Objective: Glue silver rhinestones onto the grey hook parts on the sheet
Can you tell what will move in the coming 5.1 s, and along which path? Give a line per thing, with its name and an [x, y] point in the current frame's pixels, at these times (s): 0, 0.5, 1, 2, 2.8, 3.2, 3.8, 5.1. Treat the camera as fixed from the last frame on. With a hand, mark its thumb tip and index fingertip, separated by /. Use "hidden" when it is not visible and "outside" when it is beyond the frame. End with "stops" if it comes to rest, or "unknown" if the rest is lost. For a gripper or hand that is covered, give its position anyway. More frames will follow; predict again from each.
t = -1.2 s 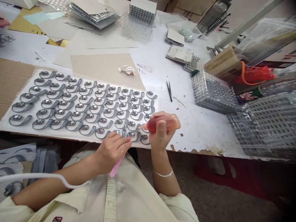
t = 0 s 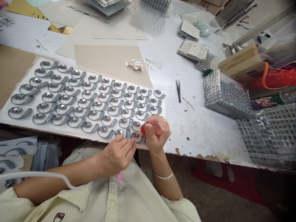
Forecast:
red glue squeeze bottle: [154, 128] [154, 128] [156, 128] [157, 128] [160, 131] [161, 134] [162, 137] [160, 137]
pink tweezers: [122, 173] [121, 173] [121, 173] [121, 173] [121, 172] [121, 172] [121, 162] [118, 150]
left hand: [136, 147]/[137, 146] [135, 147]/[137, 146] [135, 147]/[137, 146] [136, 147]/[137, 146] [135, 147]/[137, 146] [135, 146]/[137, 146] [132, 144]/[137, 145] [130, 141]/[135, 143]
right hand: [146, 124]/[146, 127] [145, 124]/[146, 127] [147, 123]/[146, 127] [148, 123]/[147, 127] [150, 126]/[149, 130] [149, 129]/[152, 132] [151, 135]/[152, 134] [150, 135]/[150, 135]

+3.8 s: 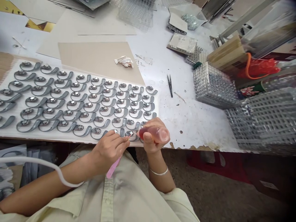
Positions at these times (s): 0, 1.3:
pink tweezers: [116, 163] [112, 150]

